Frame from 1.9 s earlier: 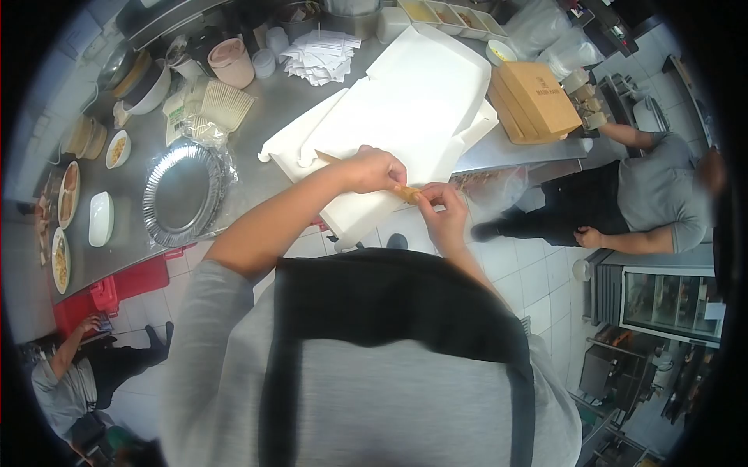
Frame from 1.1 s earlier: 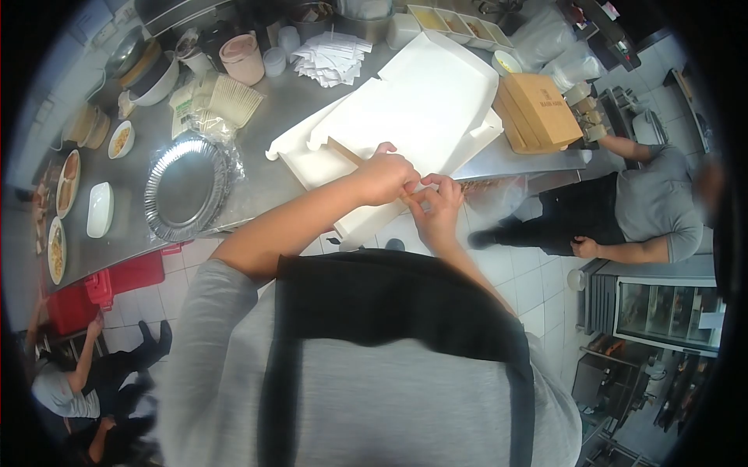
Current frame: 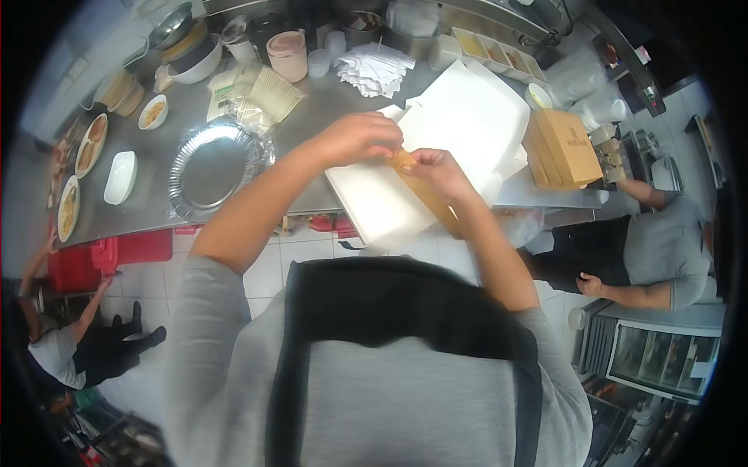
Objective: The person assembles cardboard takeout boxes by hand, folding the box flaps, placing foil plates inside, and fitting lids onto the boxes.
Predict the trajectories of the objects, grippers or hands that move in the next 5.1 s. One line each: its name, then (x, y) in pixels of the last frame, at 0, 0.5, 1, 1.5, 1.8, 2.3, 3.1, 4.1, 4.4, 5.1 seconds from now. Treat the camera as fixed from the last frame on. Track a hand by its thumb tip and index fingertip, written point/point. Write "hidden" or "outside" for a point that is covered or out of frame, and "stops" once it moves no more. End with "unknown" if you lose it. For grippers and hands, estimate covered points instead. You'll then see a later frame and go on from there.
brown cardboard takeout box with white interior: (458, 138) (463, 139) (461, 138) (418, 117) (413, 111) (440, 118) (413, 186) (378, 173) (381, 171) (428, 169)
left hand: (389, 156)/(392, 146) (398, 151)/(400, 145) (392, 161)/(407, 157) (317, 79)/(326, 58) (420, 176)/(429, 151) (448, 192)/(457, 180) (430, 281)/(436, 262) (391, 272)/(389, 281) (389, 272)/(388, 280) (394, 272)/(368, 274)
right hand: (404, 169)/(401, 165) (412, 173)/(412, 152) (400, 173)/(405, 146) (447, 185)/(437, 148) (507, 130)/(511, 124) (514, 148)/(508, 137) (479, 231)/(471, 230) (406, 243)/(403, 245) (405, 242)/(400, 244) (499, 187)/(505, 189)

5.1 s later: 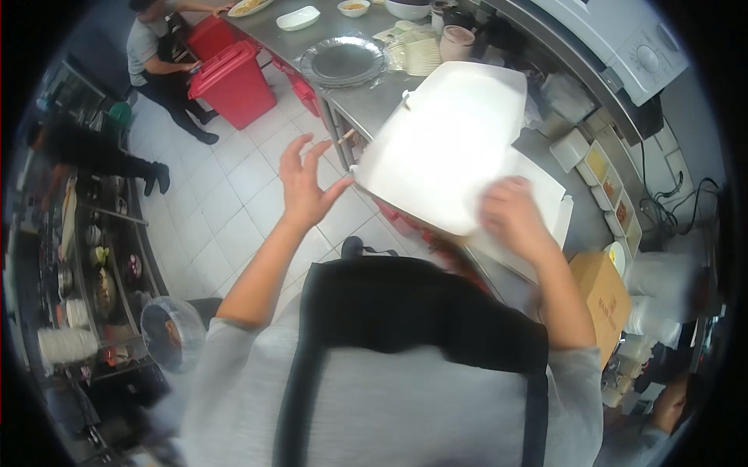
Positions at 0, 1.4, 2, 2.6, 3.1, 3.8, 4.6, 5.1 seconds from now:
brown cardboard takeout box with white interior: (444, 146) (505, 174) (511, 191) (541, 168) (521, 187) (486, 132) (490, 158) (462, 166)
round foil plate: (344, 61) (348, 51) (484, 131) (490, 176) (472, 186) (474, 150) stops
left hand: (348, 179)/(328, 144) (365, 36)/(361, 33) (481, 93)/(479, 71) (447, 204)/(447, 211) (472, 144)/(466, 141) (438, 114)/(425, 92) (444, 125)/(439, 123) (430, 136)/(442, 115)
right hand: (489, 219)/(491, 220) (576, 258)/(576, 249) (520, 274)/(537, 286) (617, 160)/(626, 159) (515, 218)/(521, 220) (523, 157)/(534, 164) (523, 177)/(525, 177) (498, 181)/(509, 157)

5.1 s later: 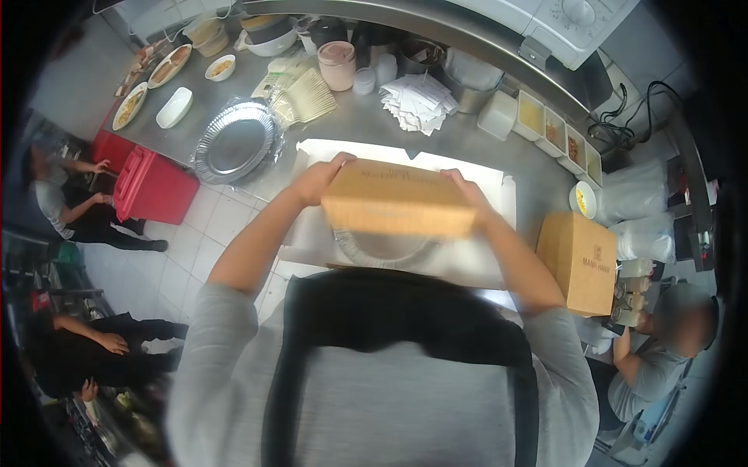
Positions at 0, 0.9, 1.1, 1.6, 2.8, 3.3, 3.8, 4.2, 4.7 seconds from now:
brown cardboard takeout box with white interior: (399, 204) (404, 169) (406, 169) (411, 167) (410, 173) (409, 231) (438, 240) (619, 249) (596, 268)
flat white and brown cardboard box blank: (450, 248) (450, 248) (450, 248) (450, 248) (450, 248) (450, 248) (450, 248) (450, 248) (412, 204)
left hand: (353, 191)/(355, 159) (353, 213)/(355, 178) (350, 212)/(355, 182) (392, 217)/(394, 188) (380, 160)/(362, 125) (381, 168)/(380, 170) (381, 269)/(385, 260) (521, 272)/(528, 244) (364, 271)/(378, 242)
right hand: (440, 199)/(441, 168) (428, 229)/(457, 175) (434, 227)/(465, 193) (444, 220)/(451, 214) (444, 170)/(466, 155) (458, 212)/(451, 198) (466, 306)/(472, 277) (645, 297)/(635, 284) (605, 284)/(616, 276)

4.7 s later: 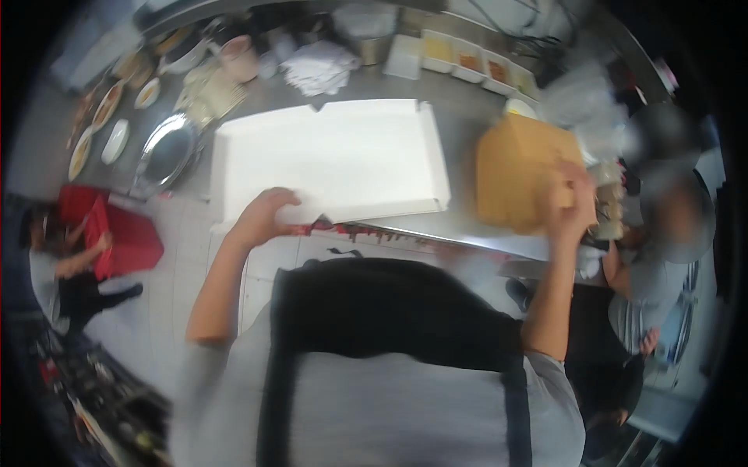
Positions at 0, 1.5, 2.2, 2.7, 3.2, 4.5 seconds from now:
flat white and brown cardboard box blank: (330, 161) (310, 150) (309, 155) (306, 158) (302, 159) (261, 156)
left hand: (290, 233)/(295, 202) (287, 171)/(282, 154) (380, 184)/(386, 182) (381, 191)/(388, 188) (380, 192)/(384, 191) (190, 209)/(192, 197)
right hand: (550, 177)/(560, 165) (453, 161)/(438, 153) (420, 182)/(424, 175) (413, 183)/(422, 181) (410, 190)/(418, 186) (218, 206)/(222, 202)

